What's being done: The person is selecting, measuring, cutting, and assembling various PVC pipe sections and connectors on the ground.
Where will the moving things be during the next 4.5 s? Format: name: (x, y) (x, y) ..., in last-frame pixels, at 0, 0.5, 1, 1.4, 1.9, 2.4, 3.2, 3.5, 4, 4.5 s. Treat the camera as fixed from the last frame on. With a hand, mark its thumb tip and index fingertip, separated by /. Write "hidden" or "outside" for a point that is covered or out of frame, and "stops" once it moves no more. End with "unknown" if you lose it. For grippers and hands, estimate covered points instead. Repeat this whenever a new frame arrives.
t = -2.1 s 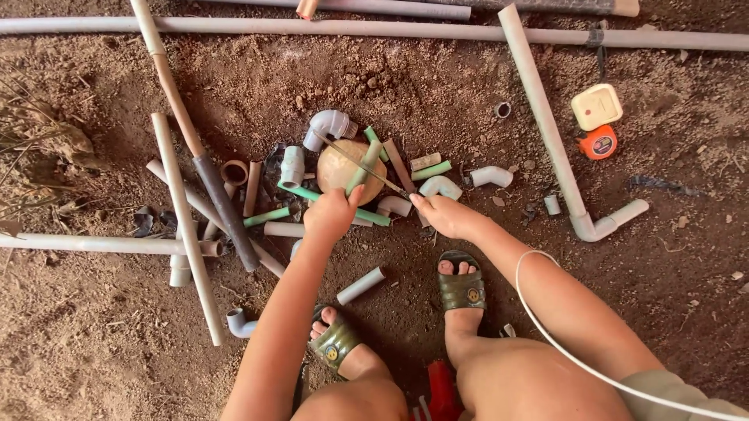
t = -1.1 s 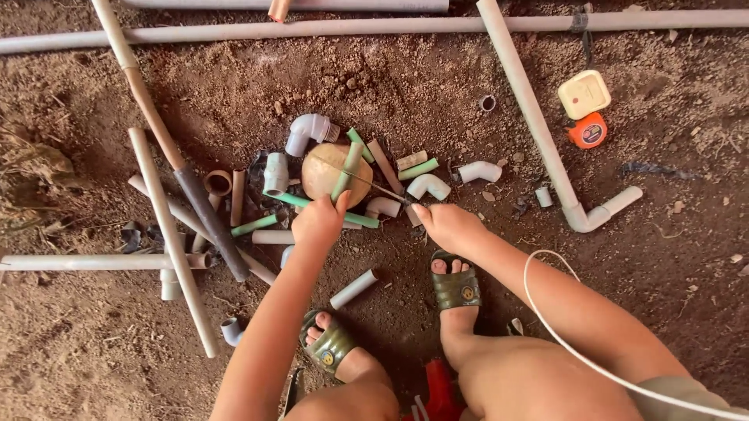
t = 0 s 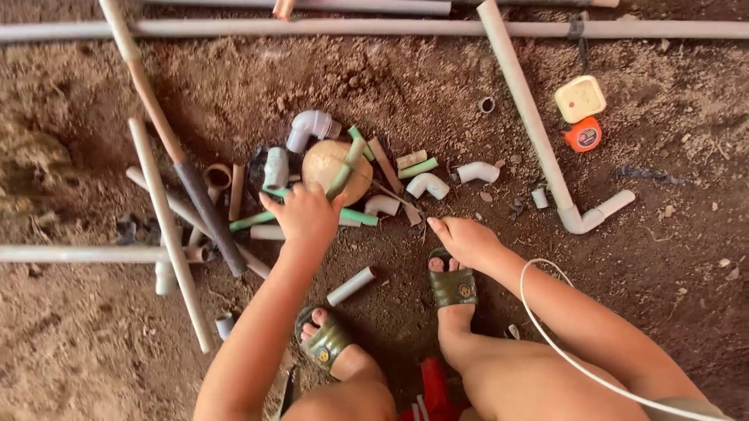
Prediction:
hacksaw blade with black grip: (393, 195) (391, 193) (411, 224) (396, 197) (389, 185) (395, 188) (388, 186) (393, 191) (362, 176) (362, 174)
left hand: (343, 195)/(314, 200) (387, 413)/outside (363, 383)/(344, 362) (345, 197)/(315, 177) (344, 182)/(327, 196) (351, 181)/(332, 197) (351, 182)/(336, 197) stops
right hand: (433, 223)/(440, 240) (428, 217)/(446, 244) (450, 252)/(461, 266) (437, 221)/(450, 231) (437, 214)/(449, 230) (445, 220)/(456, 236) (443, 212)/(460, 234) (445, 222)/(466, 250) (402, 196)/(421, 217) (414, 197)/(429, 220)

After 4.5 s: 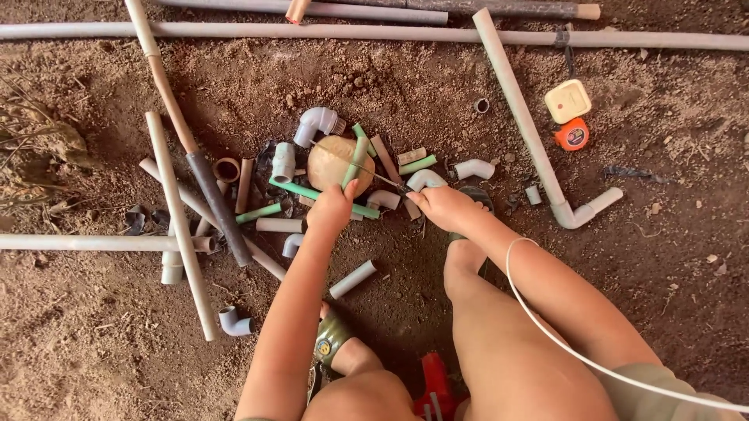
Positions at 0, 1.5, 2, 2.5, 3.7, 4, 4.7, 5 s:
hacksaw blade with black grip: (365, 170) (370, 173) (369, 174) (368, 172) (390, 185) (407, 192) (386, 183) (404, 191)
left hand: (354, 181)/(339, 200) (395, 209)/(394, 206) (392, 216)/(394, 222) (347, 196)/(363, 194) (347, 183)/(329, 198) stops
right hand: (414, 190)/(428, 213) (412, 195)/(424, 212) (412, 196)/(423, 214) (411, 194)/(422, 209) (423, 205)/(438, 212) (456, 219)/(466, 231) (436, 210)/(445, 219) (454, 216)/(465, 226)

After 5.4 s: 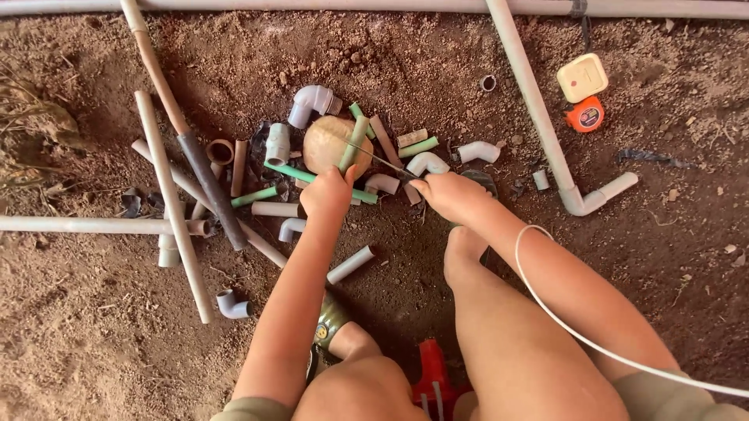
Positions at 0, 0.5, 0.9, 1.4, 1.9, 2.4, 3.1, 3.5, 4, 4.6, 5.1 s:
short light green PVC pipe: (351, 147) (353, 147) (351, 149) (338, 154) stops
hacksaw blade with black grip: (374, 157) (412, 176) (408, 171) (402, 181) (398, 179) (395, 177) (380, 173) (369, 167) (353, 155) (379, 166) (379, 166)
left hand: (352, 167)/(335, 185) (353, 167)/(335, 185) (352, 173)/(335, 184) (345, 177)/(323, 187) (343, 176)/(325, 186) (341, 172)/(326, 188) (342, 177)/(324, 189) (337, 169)/(322, 187) (338, 162)/(327, 184) stops
right hand: (417, 179)/(434, 202) (464, 202)/(474, 213) (465, 197)/(474, 204) (450, 198)/(458, 205) (454, 200)/(462, 206) (451, 199)/(462, 212) (433, 194)/(447, 210) (424, 187)/(440, 210) (407, 176)/(421, 190) (436, 190)/(446, 197) (436, 186)/(447, 193)

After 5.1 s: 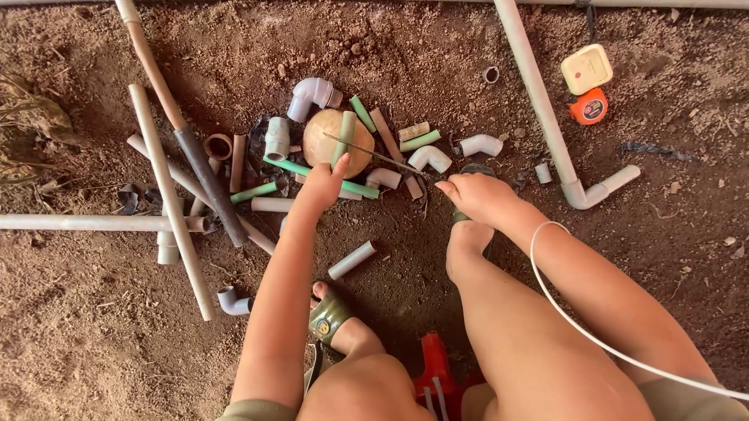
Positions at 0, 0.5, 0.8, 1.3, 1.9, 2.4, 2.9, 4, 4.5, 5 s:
hacksaw blade with black grip: (384, 158) (384, 158) (373, 155) (365, 155) (391, 165) (374, 149) (359, 145) (359, 143) (370, 145) (393, 153)
right hand: (443, 179)/(454, 186) (441, 180)/(460, 196) (425, 180)/(445, 198) (413, 178)/(429, 192) (442, 196)/(455, 197) (436, 175)/(449, 167) (417, 168)/(428, 165) (415, 163)/(428, 167) (428, 167)/(438, 164) (447, 176)/(457, 171)

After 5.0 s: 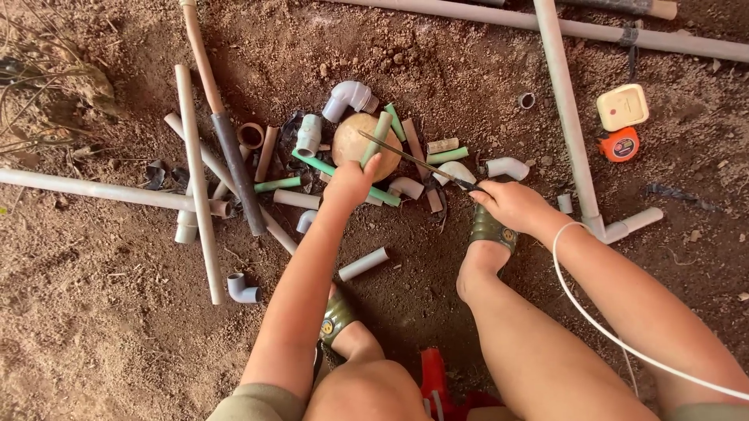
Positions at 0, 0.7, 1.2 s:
hacksaw blade with black grip: (421, 163) (442, 101) (418, 152)
right hand: (473, 193)/(481, 188) (487, 162)/(471, 173) (454, 182)/(465, 185)

